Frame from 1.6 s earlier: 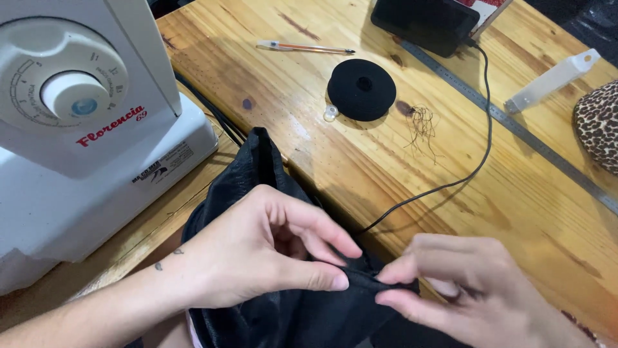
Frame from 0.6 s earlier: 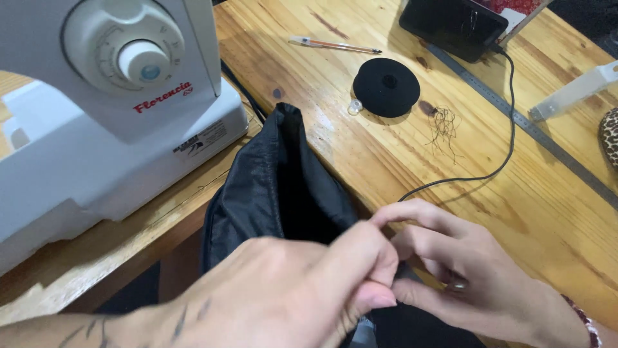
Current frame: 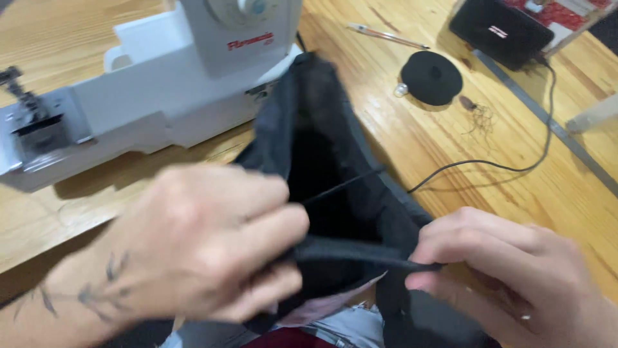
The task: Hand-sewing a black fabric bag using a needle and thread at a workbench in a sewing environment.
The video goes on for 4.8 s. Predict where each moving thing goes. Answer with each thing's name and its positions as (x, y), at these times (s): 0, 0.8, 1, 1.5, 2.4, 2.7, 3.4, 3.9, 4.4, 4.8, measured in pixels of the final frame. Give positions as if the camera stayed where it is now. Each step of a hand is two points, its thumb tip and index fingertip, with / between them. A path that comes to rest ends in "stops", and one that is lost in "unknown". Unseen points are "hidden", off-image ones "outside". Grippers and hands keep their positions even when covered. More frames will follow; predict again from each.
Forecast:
black fabric bag with pink panel: (323, 198) (305, 136) (316, 134) (319, 144) (326, 132) (324, 128) (330, 137) (338, 161) (346, 139) (348, 140)
small metal scissors: hidden hidden hidden hidden (396, 317) (388, 270) (422, 211) (421, 221) (458, 208) (504, 154)
left hand: (306, 254)/(261, 244) (330, 222)/(308, 229) (320, 229)/(350, 224) (330, 239)/(345, 230) (330, 248)/(334, 221) (332, 234)/(336, 218) (348, 226)/(350, 234) (278, 128)/(281, 171) (383, 176)/(387, 207) (373, 167)/(381, 196)
right hand: (414, 282)/(421, 272) (389, 231)/(384, 227) (413, 234)/(432, 190) (430, 271)/(402, 246) (393, 289)/(391, 274) (428, 240)/(414, 230) (382, 223)/(390, 213) (382, 222)/(380, 213) (392, 215)/(392, 190) (413, 189)/(418, 197)

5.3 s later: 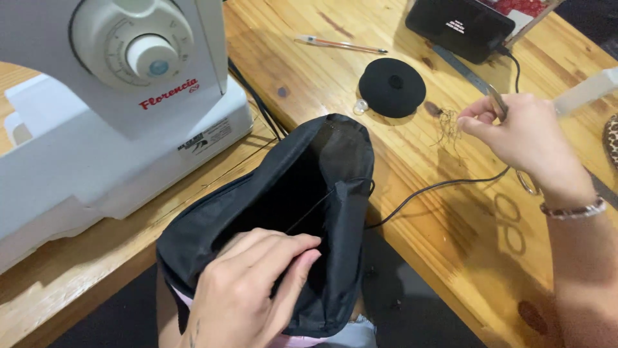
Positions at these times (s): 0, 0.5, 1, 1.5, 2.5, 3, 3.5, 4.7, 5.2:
small metal scissors: (504, 121) (478, 199) hidden hidden (379, 314) (389, 296) (409, 251) (404, 317) (416, 290)
left hand: (315, 254)/(316, 242) (317, 264)/(324, 264) (291, 260)/(283, 243) (294, 268)/(304, 282) (307, 255)/(287, 288) (320, 269)/(312, 291) (320, 260)/(311, 290) (309, 248)/(301, 184) (347, 293)/(358, 274)
right hand: (463, 118)/(465, 126) (423, 177)/(412, 154) (361, 291)/(376, 276) (359, 292)/(383, 284) (369, 316)/(376, 327) (393, 313)/(398, 321) (345, 266)/(336, 264) (330, 284)/(325, 265) (377, 282)/(378, 267)

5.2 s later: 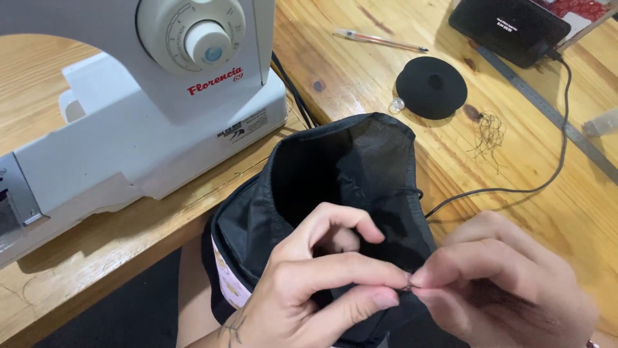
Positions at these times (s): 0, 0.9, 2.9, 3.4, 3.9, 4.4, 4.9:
black fabric bag with pink panel: (328, 222) (330, 215) (328, 212) (330, 210) (330, 209) (325, 216) (325, 214)
small metal scissors: (460, 301) (481, 259) hidden hidden (384, 323) (387, 314) (391, 300)
left hand: (390, 296)/(402, 278) (363, 243)/(345, 262) (350, 258)/(312, 290) (354, 263)/(316, 293) (347, 260)/(324, 290) (355, 285)/(327, 274) (331, 252)/(355, 245)
right hand: (420, 288)/(421, 273) (414, 254)/(424, 280) unknown

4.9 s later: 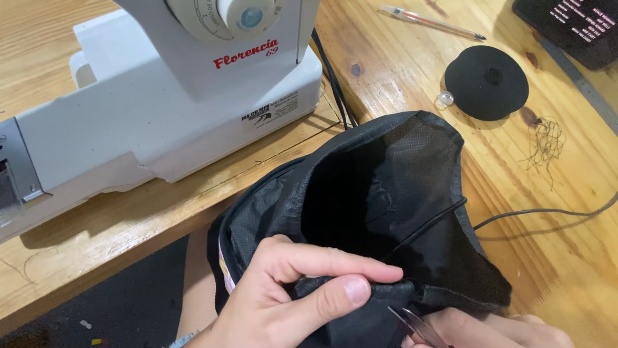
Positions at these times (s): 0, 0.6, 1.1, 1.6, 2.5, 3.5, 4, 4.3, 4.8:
left hand: (368, 283)/(395, 274) (371, 297)/(396, 281) (380, 305)/(401, 276) (367, 296)/(394, 263) (388, 308)/(398, 283) (395, 320)/(403, 289) (387, 316)/(398, 290) (385, 321)/(386, 265) (386, 317)/(387, 268)
right hand: (421, 327)/(406, 347) (413, 323)/(406, 345) (418, 332)/(432, 347) (414, 333)/(406, 341) (421, 326)/(408, 344) (413, 328)/outside (416, 318)/(413, 343) (414, 329)/(418, 346) (420, 330)/outside

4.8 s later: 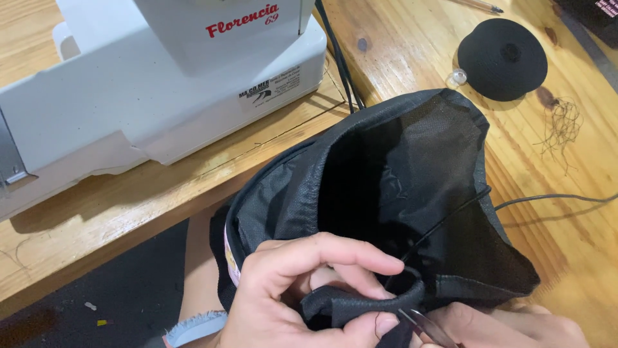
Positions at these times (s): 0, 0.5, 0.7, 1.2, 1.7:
small metal scissors: (430, 330) (427, 325) (429, 325) (438, 330) (588, 264)
left hand: (394, 317)/(396, 264) (393, 314)/(398, 268) (392, 305)/(400, 281) (385, 304)/(399, 286) (334, 280)/(350, 291)
right hand: (425, 323)/(424, 341) (414, 323)/(402, 313) (410, 321)/(411, 328) (428, 326)/outside (585, 284)/(555, 282)

